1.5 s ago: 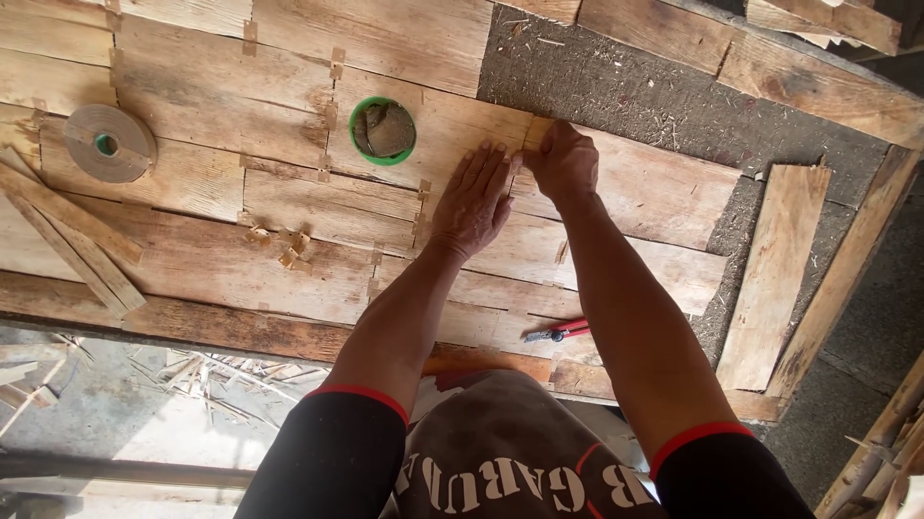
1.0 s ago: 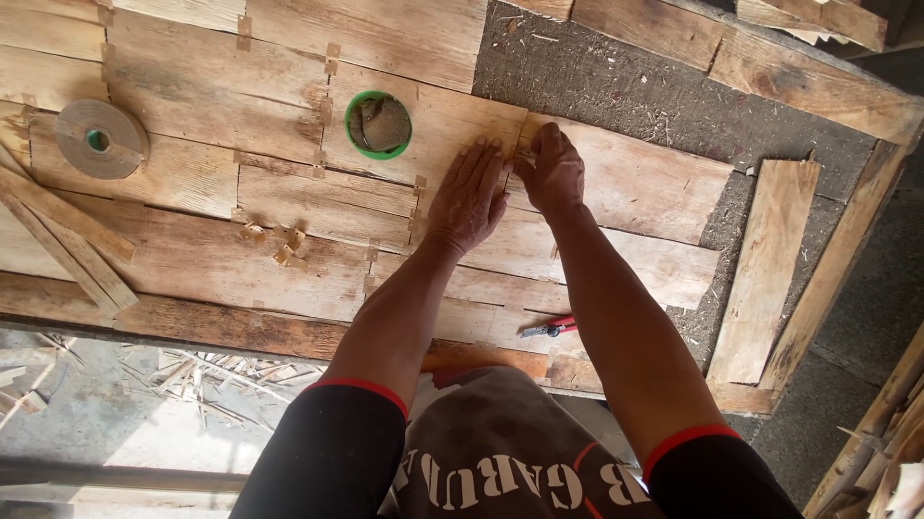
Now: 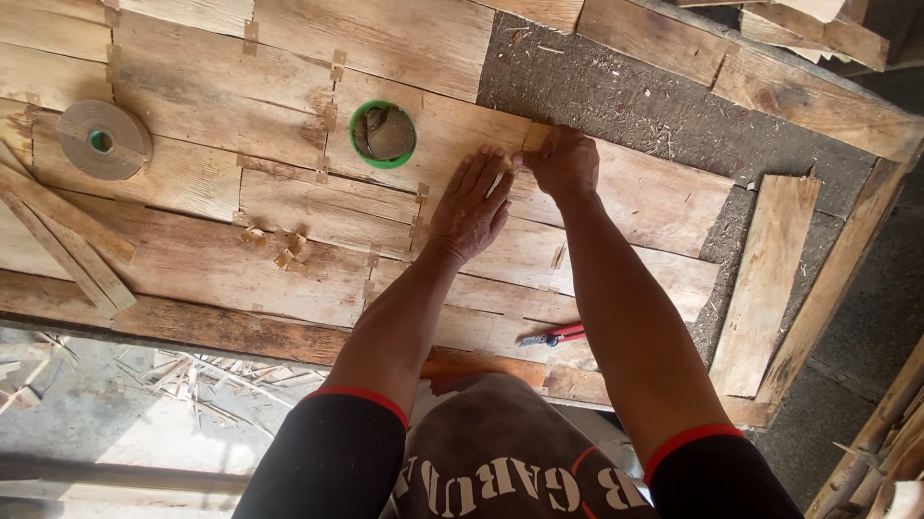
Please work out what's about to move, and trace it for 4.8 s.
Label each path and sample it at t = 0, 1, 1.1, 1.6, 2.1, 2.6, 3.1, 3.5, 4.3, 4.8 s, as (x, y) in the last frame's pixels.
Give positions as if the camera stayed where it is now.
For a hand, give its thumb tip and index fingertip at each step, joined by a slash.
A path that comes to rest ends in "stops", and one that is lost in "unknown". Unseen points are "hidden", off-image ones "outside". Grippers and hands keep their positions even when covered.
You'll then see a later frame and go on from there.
left hand: (509, 201)/(511, 163) (509, 200)/(505, 166) (510, 200)/(506, 167) (510, 204)/(508, 164) (509, 205)/(508, 156) (511, 205)/(506, 161) (510, 203)/(504, 155) (510, 201)/(504, 154) (504, 193)/(507, 153) (429, 246)/(422, 227)
right hand: (512, 158)/(548, 155) (511, 159)/(544, 157) (512, 159)/(544, 156) (511, 175)/(543, 158) (513, 160)/(545, 161) (512, 172)/(544, 156) (514, 162)/(544, 160) (541, 166)/(542, 162) (578, 343)/(579, 338) (560, 343)/(561, 337)

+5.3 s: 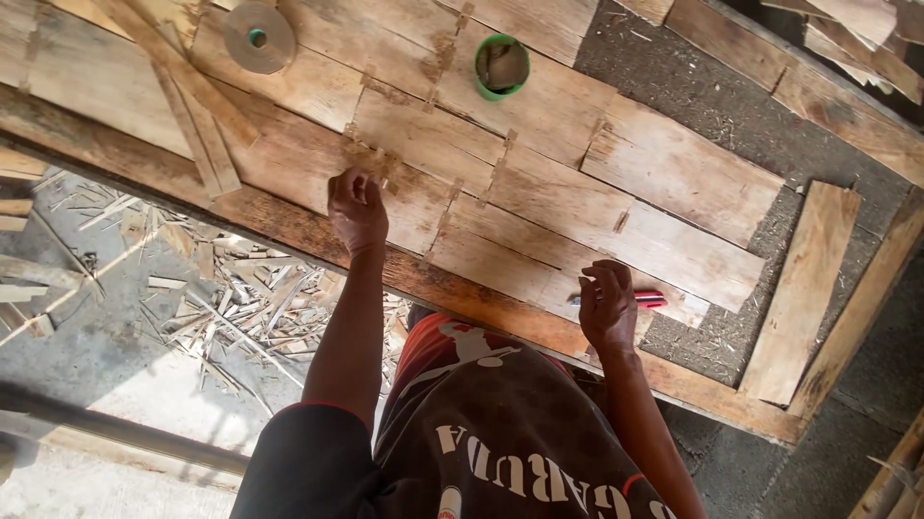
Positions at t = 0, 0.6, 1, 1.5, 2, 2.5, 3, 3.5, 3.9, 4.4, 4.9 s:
short brown tape strip: hidden (355, 176) (482, 211) (494, 175) (493, 143) (491, 78) (490, 69) (496, 76) (514, 73) (499, 68) (486, 68)
left hand: (364, 175)/(363, 170) (353, 172)/(358, 164) (481, 216)/(481, 200) (504, 175)/(504, 170) (491, 141)/(489, 139) (490, 74)/(493, 69) (486, 55)/(464, 36) (492, 61)/(469, 62) (478, 56)/(461, 55) (486, 67)/(479, 44) (475, 63)/(463, 42)
right hand: (585, 278)/(585, 273) (561, 267)/(562, 260) (489, 231)/(490, 205) (512, 183)/(513, 183) (501, 146)/(496, 143) (503, 79)/(502, 75) (503, 70)/(521, 52) (507, 74)/(525, 56) (522, 76)/(543, 54) (512, 64)/(524, 33) (486, 65)/(511, 66)

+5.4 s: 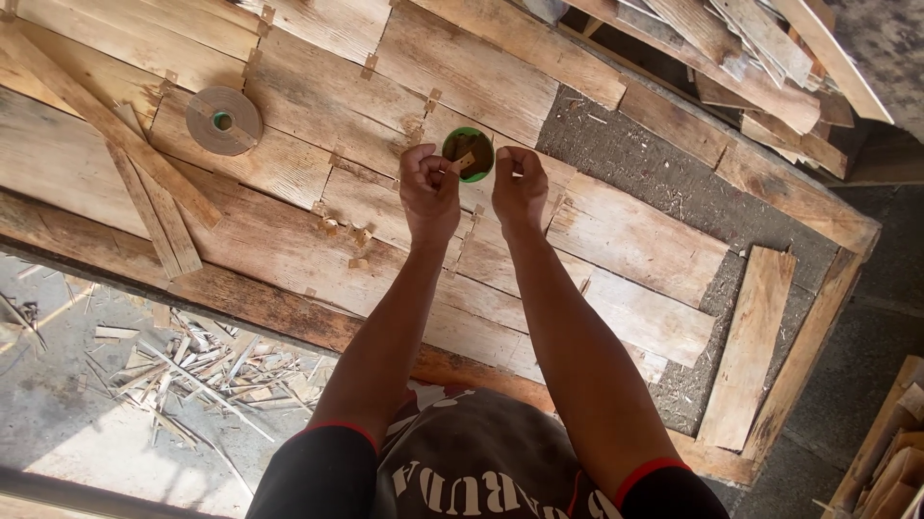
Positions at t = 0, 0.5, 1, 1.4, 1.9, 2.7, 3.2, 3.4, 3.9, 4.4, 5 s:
short brown tape strip: (462, 163) (515, 252) (575, 248) (560, 241) (551, 237) stops
left hand: (455, 165)/(435, 147) (506, 249)/(493, 228) (532, 268)/(539, 244) (531, 264)/(538, 237) (519, 264)/(549, 239) (519, 263)/(551, 238) (517, 262)/(554, 235) (520, 261)/(554, 236) (519, 261)/(554, 239) (525, 259)/(541, 238) (524, 258)/(537, 233)
right hand: (501, 151)/(501, 154) (519, 255)/(513, 256) (579, 247)/(577, 248) (558, 243)/(563, 241) (553, 238)/(559, 238) (553, 229)/(567, 226) (549, 230)/(570, 229) (546, 233)/(569, 228) (553, 220)/(569, 225) (546, 238)/(573, 225) (553, 246)/(571, 225)

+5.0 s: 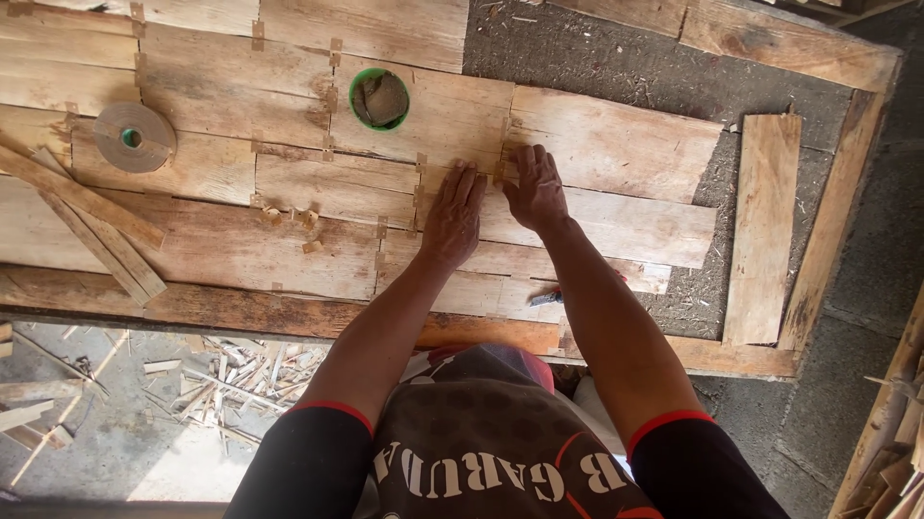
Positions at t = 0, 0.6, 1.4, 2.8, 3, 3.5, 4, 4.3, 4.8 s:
short brown tape strip: hidden hidden (613, 324) (498, 342) (513, 354) (524, 358) (531, 324) (540, 316) (551, 325)
left hand: (474, 205)/(480, 175) (485, 224)/(482, 185) (369, 326)/(369, 324) (493, 340)/(492, 342) (507, 363)/(505, 358) (517, 374)/(518, 371) (486, 299)/(477, 300) (415, 150)/(356, 114) (410, 116)/(328, 58)
right hand: (502, 185)/(514, 156) (602, 255)/(605, 251) (603, 321)/(608, 315) (531, 328)/(505, 330) (533, 334)/(512, 334) (530, 354)/(521, 346) (538, 326)/(538, 325) (550, 325)/(549, 319) (560, 333)/(558, 329)

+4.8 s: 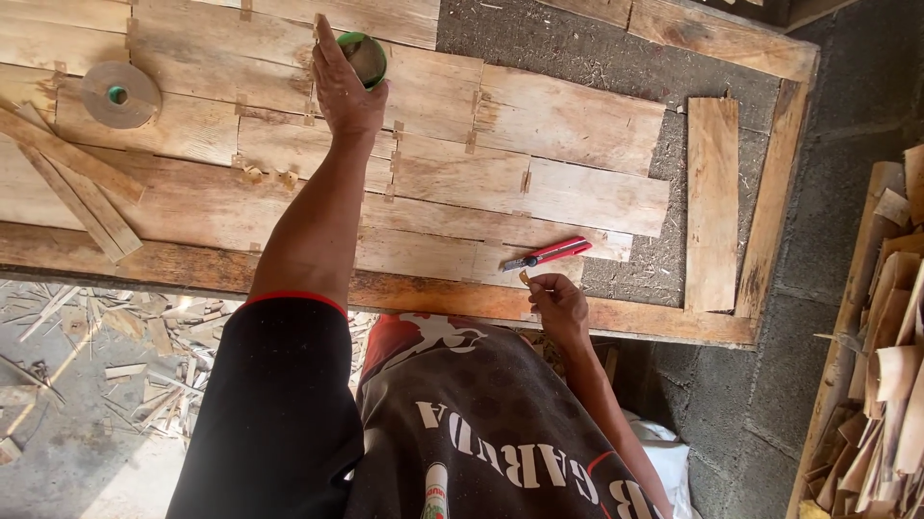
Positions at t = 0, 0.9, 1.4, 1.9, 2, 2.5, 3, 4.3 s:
green cup with sponge: (361, 61) (441, 181) (442, 184) (437, 177) stops
short brown tape strip: (524, 278) (513, 267) (484, 208) (441, 185) (441, 187) (446, 191) (451, 194) (445, 188)
left hand: (389, 84)/(317, 16) (450, 205)/(422, 140) (458, 216)/(414, 158) (431, 194)/(414, 172) (444, 190)/(414, 172) (446, 183)/(418, 172) (446, 180)/(420, 171) (435, 186)/(433, 184)
right hand: (533, 285)/(531, 282) (525, 271)/(522, 267) (487, 204)/(490, 193) (454, 189)/(470, 168) (455, 187)/(470, 168) (451, 191)/(471, 177) (455, 192)/(475, 184) (460, 185)/(463, 165)

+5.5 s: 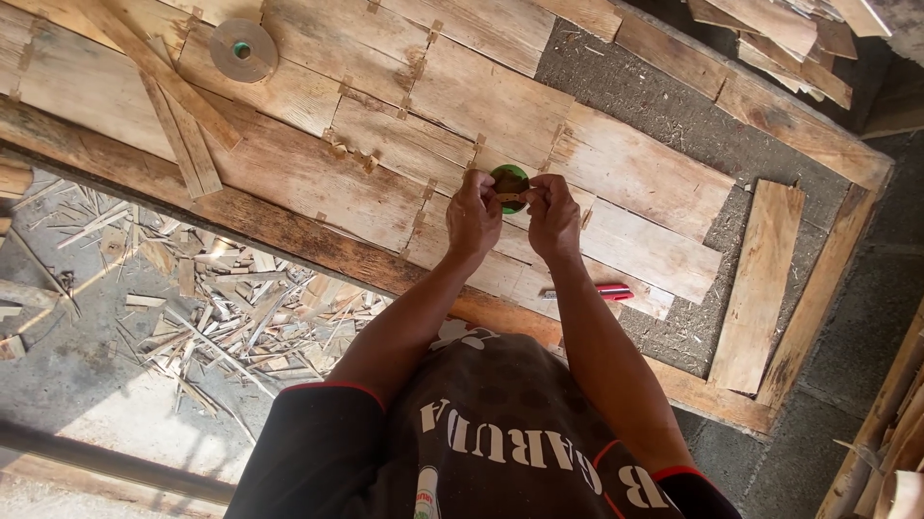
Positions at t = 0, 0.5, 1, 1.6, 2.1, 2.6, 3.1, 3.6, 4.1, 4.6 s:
short brown tape strip: (510, 198) (503, 192) (507, 196) (539, 228) (605, 291) (608, 350) (618, 308) (607, 213) (598, 199) (598, 197)
left hand: (495, 197)/(488, 179) (496, 191)/(484, 173) (495, 198)/(488, 177) (528, 230)/(517, 211) (566, 242)/(569, 222) (583, 233)/(586, 188) stops
right hand: (531, 192)/(534, 182) (517, 190)/(529, 179) (520, 186)/(527, 186) (553, 227)/(546, 234) (619, 295)/(612, 301) (625, 351)/(617, 355) (630, 310)/(625, 315) (622, 207)/(621, 207) (605, 188)/(611, 190) (602, 189)/(612, 188)

